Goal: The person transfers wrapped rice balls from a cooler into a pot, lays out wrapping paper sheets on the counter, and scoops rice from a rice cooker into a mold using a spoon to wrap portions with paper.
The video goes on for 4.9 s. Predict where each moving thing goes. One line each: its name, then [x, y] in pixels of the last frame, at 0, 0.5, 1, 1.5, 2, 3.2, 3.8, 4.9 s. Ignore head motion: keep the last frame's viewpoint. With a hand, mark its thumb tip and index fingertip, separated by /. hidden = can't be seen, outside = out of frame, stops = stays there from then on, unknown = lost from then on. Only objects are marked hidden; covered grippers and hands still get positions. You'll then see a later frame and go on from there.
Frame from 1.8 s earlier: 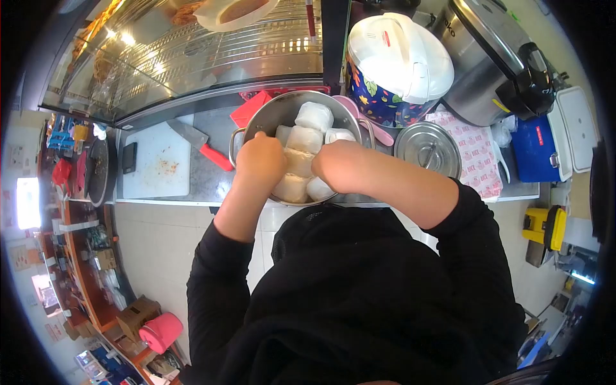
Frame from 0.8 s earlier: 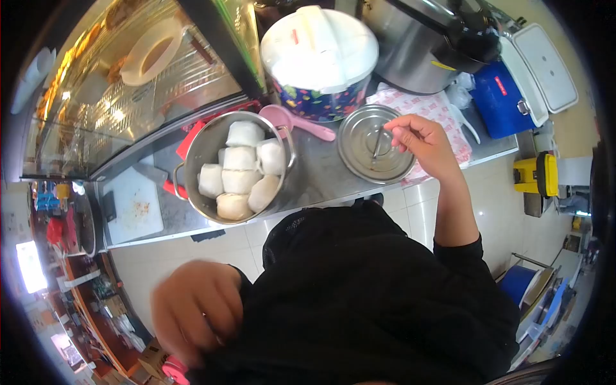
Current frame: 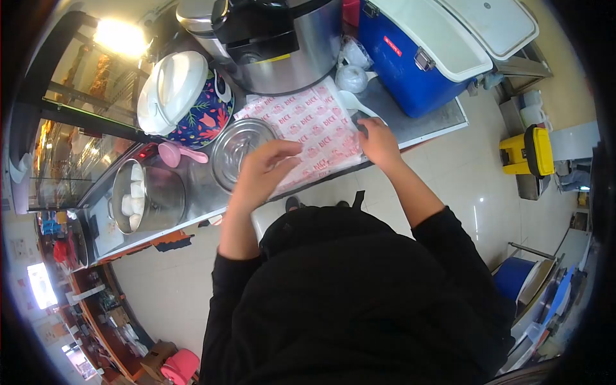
pink-printed wrapping paper sheets: [310, 130] [299, 121] [275, 114] [289, 117] [290, 115] [298, 122] [298, 135] [251, 106]
stack of white paper sheets: hidden [341, 153] [318, 134] [330, 138] [330, 136] [346, 116] [401, 111] [314, 134]
left hand: [295, 165]/[299, 146] [323, 149]/[314, 136] [301, 144]/[301, 150] [311, 145]/[306, 152] [314, 145]/[309, 150] [296, 173]/[308, 149] [283, 168]/[286, 148] [315, 173]/[313, 148]
right hand: [361, 130]/[363, 122] [339, 116]/[336, 122] [351, 155]/[361, 155] [350, 156]/[356, 159] [350, 138]/[349, 144] [347, 124]/[348, 123] [455, 106]/[446, 95] [360, 140]/[367, 117]

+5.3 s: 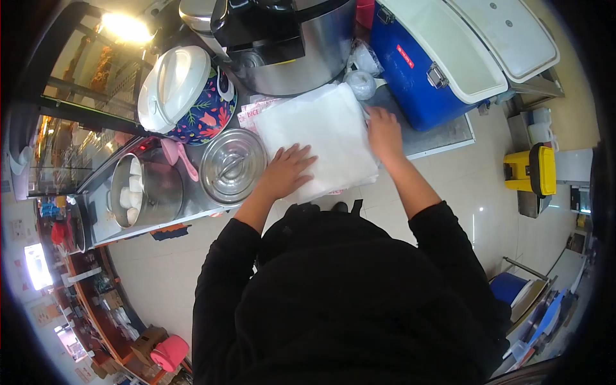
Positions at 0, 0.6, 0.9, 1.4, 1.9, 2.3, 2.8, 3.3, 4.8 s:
stack of white paper sheets: [318, 140] [246, 88] stops
white plastic rice spoon: [368, 116] [388, 28] outside outside outside outside outside outside outside
hinged rice cooker lid: [231, 10] outside outside outside outside outside stops
left hand: [308, 176]/[313, 156] outside outside unknown
right hand: [364, 126]/[367, 115] [406, 74]/[401, 46] outside unknown

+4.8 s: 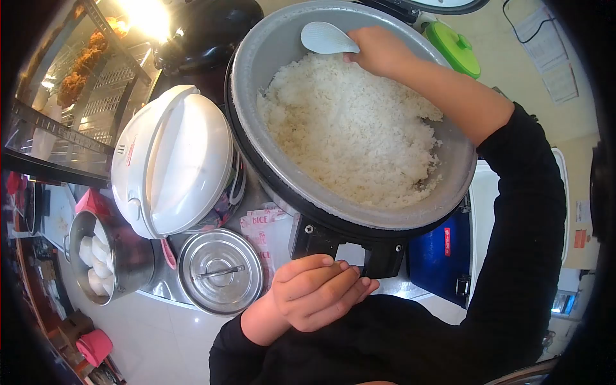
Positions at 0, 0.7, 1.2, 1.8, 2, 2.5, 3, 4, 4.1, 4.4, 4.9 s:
white plastic rice spoon: [328, 39] [317, 39] [316, 45] [341, 52] [329, 65] [311, 69] [309, 68] [297, 83] [291, 87] [290, 84] [321, 96]
right hand: [348, 56]/[347, 49] [335, 57]/[337, 50] [337, 57]/[332, 44] [375, 57]/[353, 44] [351, 65]/[336, 58] [320, 62]/[322, 65] [313, 79]/[324, 62] [311, 107]/[315, 85] [303, 113]/[309, 94] [310, 104]/[309, 88] [357, 97]/[329, 81]

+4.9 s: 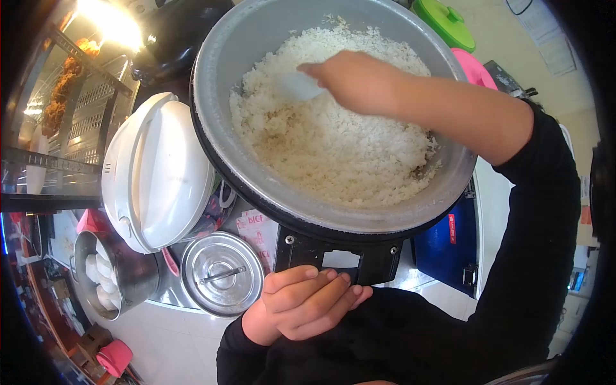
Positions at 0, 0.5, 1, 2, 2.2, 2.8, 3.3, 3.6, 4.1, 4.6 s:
white plastic rice spoon: [300, 86] [295, 149] [265, 65] [365, 110] [427, 132] [504, 300] outside outside outside outside
clump of cooked rice: hidden hidden [261, 83] [341, 87] [409, 103] [514, 285] outside outside outside hidden
left hand: [356, 284]/[354, 292] [357, 286]/[354, 292] [358, 286]/[358, 293] [360, 278]/[350, 292] [360, 275]/[358, 294] outside/[420, 364] outside outside outside [432, 382]/[426, 374]
right hand: [339, 83]/[308, 69] [311, 141]/[320, 149] [301, 76]/[291, 72] [389, 109]/[365, 81] [449, 133]/[425, 112] [513, 301]/[506, 297] outside outside outside outside

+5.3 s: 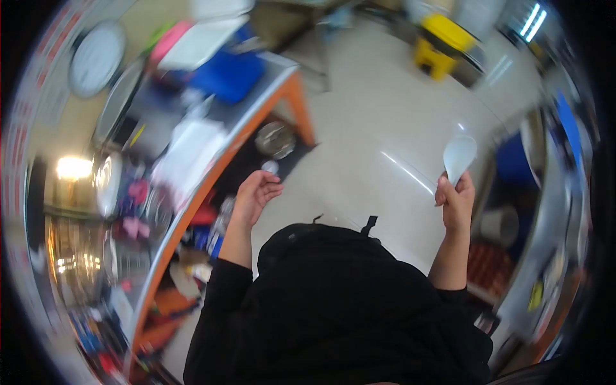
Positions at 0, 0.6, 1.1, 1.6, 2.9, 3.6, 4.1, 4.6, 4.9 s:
round steel pot lid: [159, 205] [157, 210] [148, 220] [109, 261] stops
white plastic rice spoon: [458, 159] [211, 101] [193, 90] [168, 108] [189, 118] [177, 81] [134, 104] [101, 108] [120, 103]
plastic-covered cup mold: [195, 102] hidden hidden hidden [192, 108] [175, 115] [142, 143] [120, 167] [109, 178]
left hand: [258, 172]/[270, 175] [163, 205]/[158, 200] [147, 218]/[143, 211] [105, 261]/[104, 254] [190, 178]/[187, 165] [183, 209]/[183, 212] [174, 223]/[178, 228] [104, 192]/[120, 154] [100, 201]/[112, 176]
right hand: [441, 177]/[444, 169] [210, 119]/[213, 111] [196, 98]/[195, 96] [169, 118]/[169, 112] [198, 111]/[190, 111] [170, 97]/[170, 96] [132, 123]/[133, 125] [97, 102]/[109, 99] [122, 94]/[120, 95]

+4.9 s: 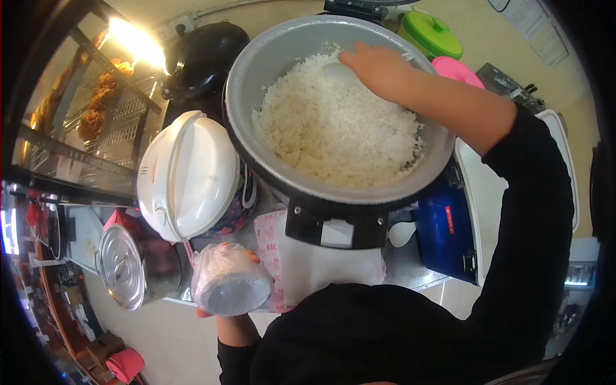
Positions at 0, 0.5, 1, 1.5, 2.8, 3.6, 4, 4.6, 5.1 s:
white plastic rice spoon: [338, 73] [332, 91] [336, 134] [364, 129] [364, 130] [351, 94] [338, 104] [341, 153] [397, 68]
plastic-covered cup mold: [232, 282] [206, 269] [202, 261] [211, 163] [188, 158] [335, 109] [227, 132] [204, 145] [321, 117]
left hand: [190, 317]/[224, 242] [174, 296]/[200, 224] [174, 297]/[186, 226] [153, 191]/[188, 143] [133, 193]/[172, 139] [307, 94]/[330, 87] [167, 150]/[203, 110] [141, 172]/[178, 118] [275, 108]/[308, 93]
right hand: [363, 70]/[351, 60] [357, 88]/[331, 87] [355, 131]/[336, 132] [391, 123]/[362, 126] [382, 126]/[372, 130] [427, 122]/[387, 91] [360, 95]/[341, 94] [352, 149]/[336, 148] [438, 91]/[409, 57]

